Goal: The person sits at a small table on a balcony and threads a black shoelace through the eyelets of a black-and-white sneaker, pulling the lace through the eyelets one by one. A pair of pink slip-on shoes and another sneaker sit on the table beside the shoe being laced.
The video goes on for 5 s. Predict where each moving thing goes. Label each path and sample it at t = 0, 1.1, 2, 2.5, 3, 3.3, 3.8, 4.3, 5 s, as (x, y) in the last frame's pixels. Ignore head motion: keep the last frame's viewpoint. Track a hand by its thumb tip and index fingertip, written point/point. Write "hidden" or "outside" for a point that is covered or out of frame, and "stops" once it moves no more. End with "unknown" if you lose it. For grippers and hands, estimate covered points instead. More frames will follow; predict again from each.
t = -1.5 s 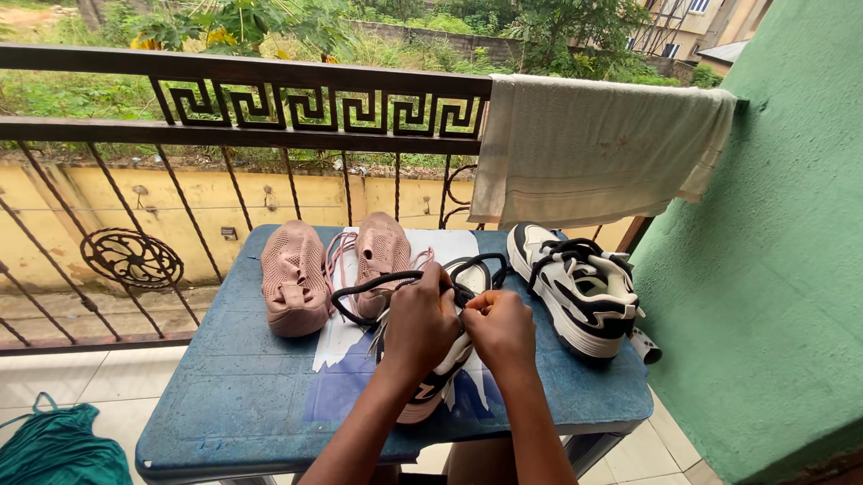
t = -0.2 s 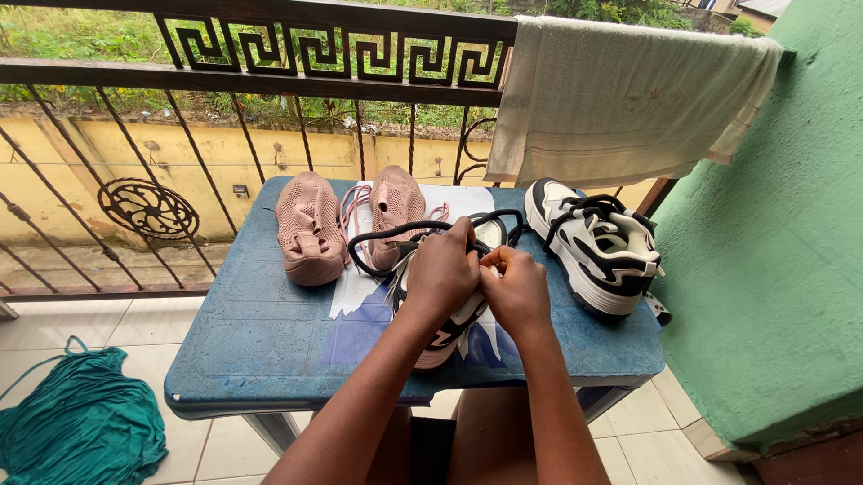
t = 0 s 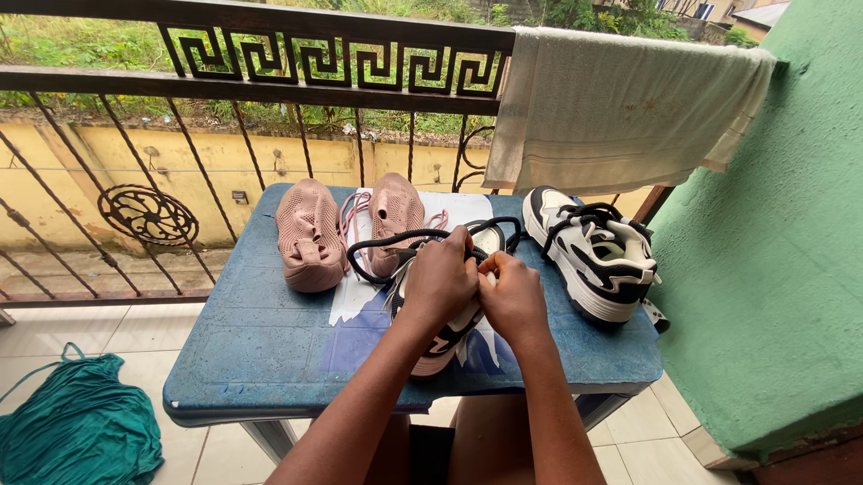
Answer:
black-and-white sneaker: (452, 317) (443, 314) (476, 302) (480, 312) (470, 311) (471, 311) (470, 314) (474, 311) (483, 323)
black shoelace: (434, 234) (445, 232) (426, 281) (453, 256) (458, 262) (448, 261) stops
left hand: (472, 259)/(465, 249) (447, 235)/(449, 230) (377, 214)/(397, 201) (457, 268)/(437, 248) (449, 295)/(442, 280) (454, 294)/(455, 280) (453, 299)/(456, 285) (453, 292)/(458, 276) (460, 298)/(459, 289)
right hand: (476, 271)/(482, 275) (459, 243)/(462, 251) (514, 271)/(512, 260) (478, 238)/(472, 235) (475, 268)/(470, 258) (462, 267)/(456, 255) (473, 248)/(477, 247) (456, 252)/(454, 242) (475, 253)/(464, 240)

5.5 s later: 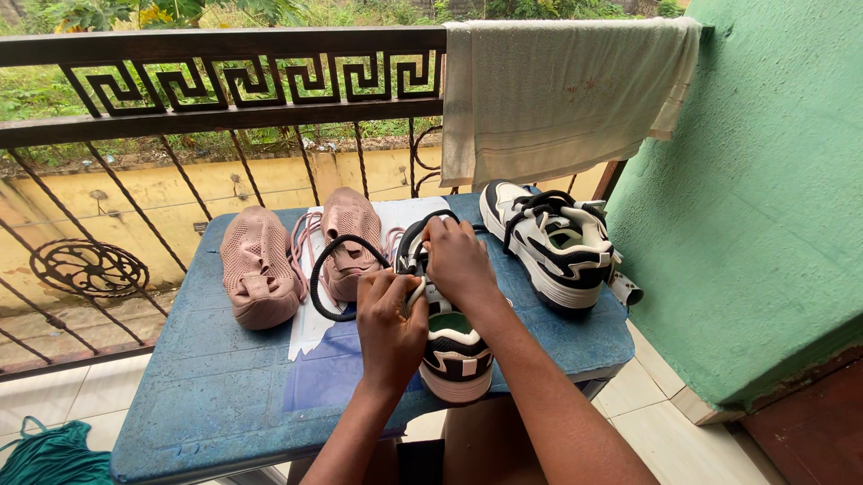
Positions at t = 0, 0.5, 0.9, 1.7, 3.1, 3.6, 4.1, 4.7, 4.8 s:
black shoelace: (411, 253) (405, 258) (407, 256) (431, 251) (411, 253) (407, 246) (410, 250) (430, 247) (440, 242)
right hand: (427, 242)/(432, 238) (423, 257)/(392, 243) (419, 267)/(402, 261) (461, 238)/(458, 229) (425, 266)/(408, 257) (419, 268)/(405, 268) (421, 260)/(410, 262) (442, 212)/(441, 216) (460, 200)/(459, 206)

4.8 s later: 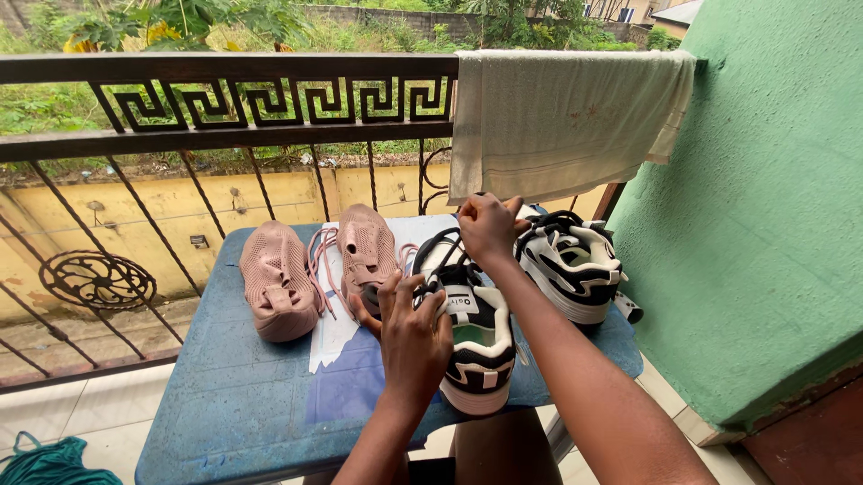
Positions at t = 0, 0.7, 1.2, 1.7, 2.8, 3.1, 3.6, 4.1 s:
black shoelace: (448, 256) (437, 277) (463, 269) (479, 254) (424, 245) (426, 246) (466, 234) (424, 251)
left hand: (444, 313)/(442, 296) (458, 322)/(459, 301) (459, 326)/(456, 300) (462, 320)/(459, 296) (441, 318)/(439, 297) stops
right hand: (468, 217)/(466, 222) (443, 278)/(462, 278) (476, 232)/(486, 234) (488, 214)/(491, 227) (433, 256)/(432, 258) (444, 241)/(447, 243) (487, 202)/(483, 206) (432, 270)/(436, 254)

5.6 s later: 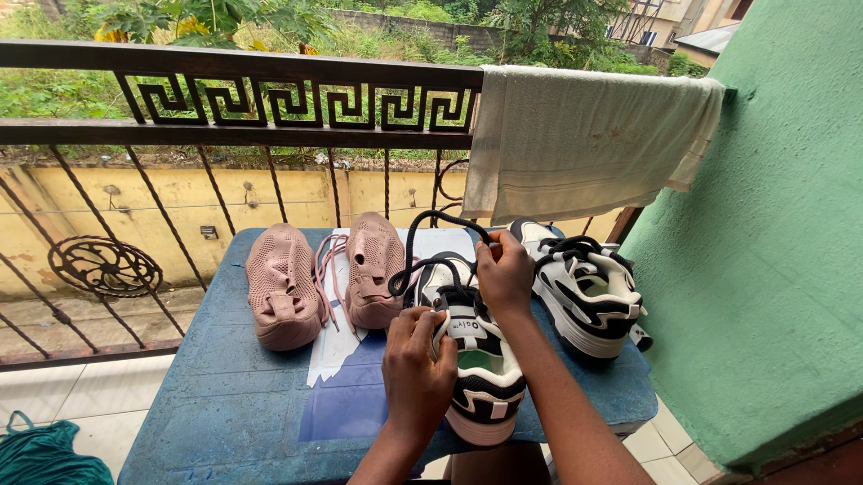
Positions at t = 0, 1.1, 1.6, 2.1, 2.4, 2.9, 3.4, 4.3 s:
black-and-white sneaker: (469, 346) (468, 344) (450, 344) (454, 347) (443, 342) (448, 350) (453, 350) (440, 344)
black shoelace: (456, 224) (518, 240) (629, 209) (439, 315) (429, 218) (468, 273) (501, 298) (457, 285)
left hand: (445, 337)/(441, 319) (442, 339)/(439, 318) (420, 314)/(420, 300) (449, 253)/(467, 267) (430, 220)/(440, 203) (449, 280)/(461, 256) (431, 275)/(429, 229) (500, 344)/(485, 326)
right hand: (481, 241)/(484, 242) (549, 208)/(588, 178) (738, 138)/(824, 72) (499, 224)/(476, 195) (466, 293)/(474, 299) (505, 302)/(511, 292) (600, 292)/(591, 275) (527, 279)/(515, 277)

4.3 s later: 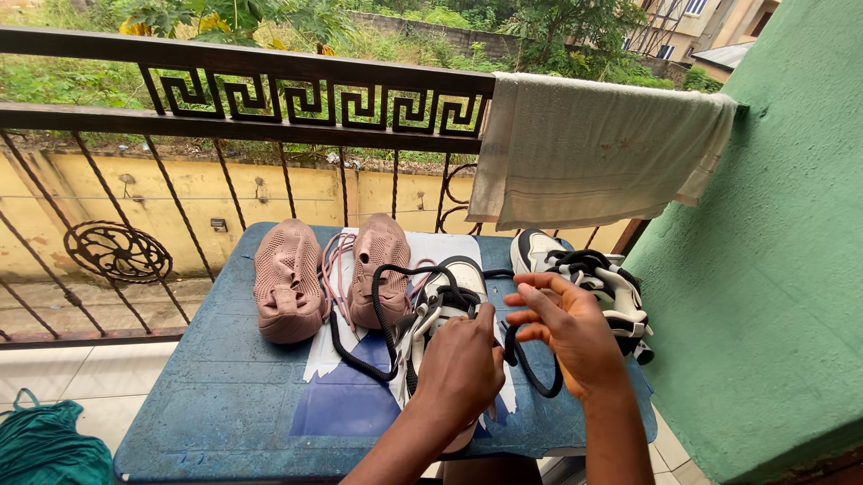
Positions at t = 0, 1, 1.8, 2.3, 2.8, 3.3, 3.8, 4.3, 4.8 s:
black shoelace: (458, 290) (451, 280) (453, 278) (453, 274) (466, 267) (479, 274) (474, 280) (476, 268) (471, 273)
left hand: (499, 351)/(485, 332) (486, 338)/(470, 309) (494, 335)/(467, 311) (488, 322)/(480, 303) (472, 302)/(467, 303) (469, 306)/(473, 301) stops
right hand: (528, 288)/(517, 285) (458, 278)/(472, 276) (462, 287)/(494, 301) (472, 289)/(474, 298) (482, 292)/(479, 299) (508, 298)/(499, 311) (485, 296)/(489, 319) (498, 280)/(495, 292) (482, 288)/(486, 302)

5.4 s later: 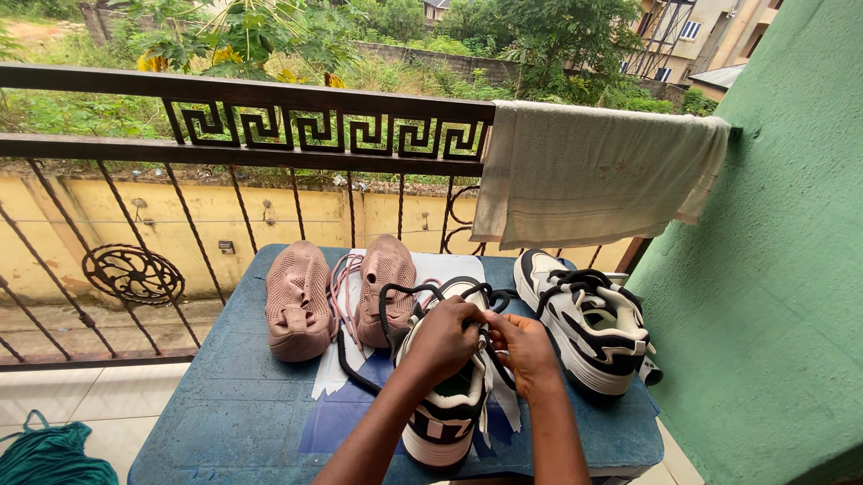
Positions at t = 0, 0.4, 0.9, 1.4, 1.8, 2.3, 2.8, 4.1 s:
right hand: (488, 313)/(493, 329) (509, 292)/(508, 305) (495, 300)/(499, 313) (491, 314)/(491, 320) (497, 305)/(496, 311) (488, 305)/(487, 313) (499, 308)/(496, 317) (493, 309)/(497, 307)

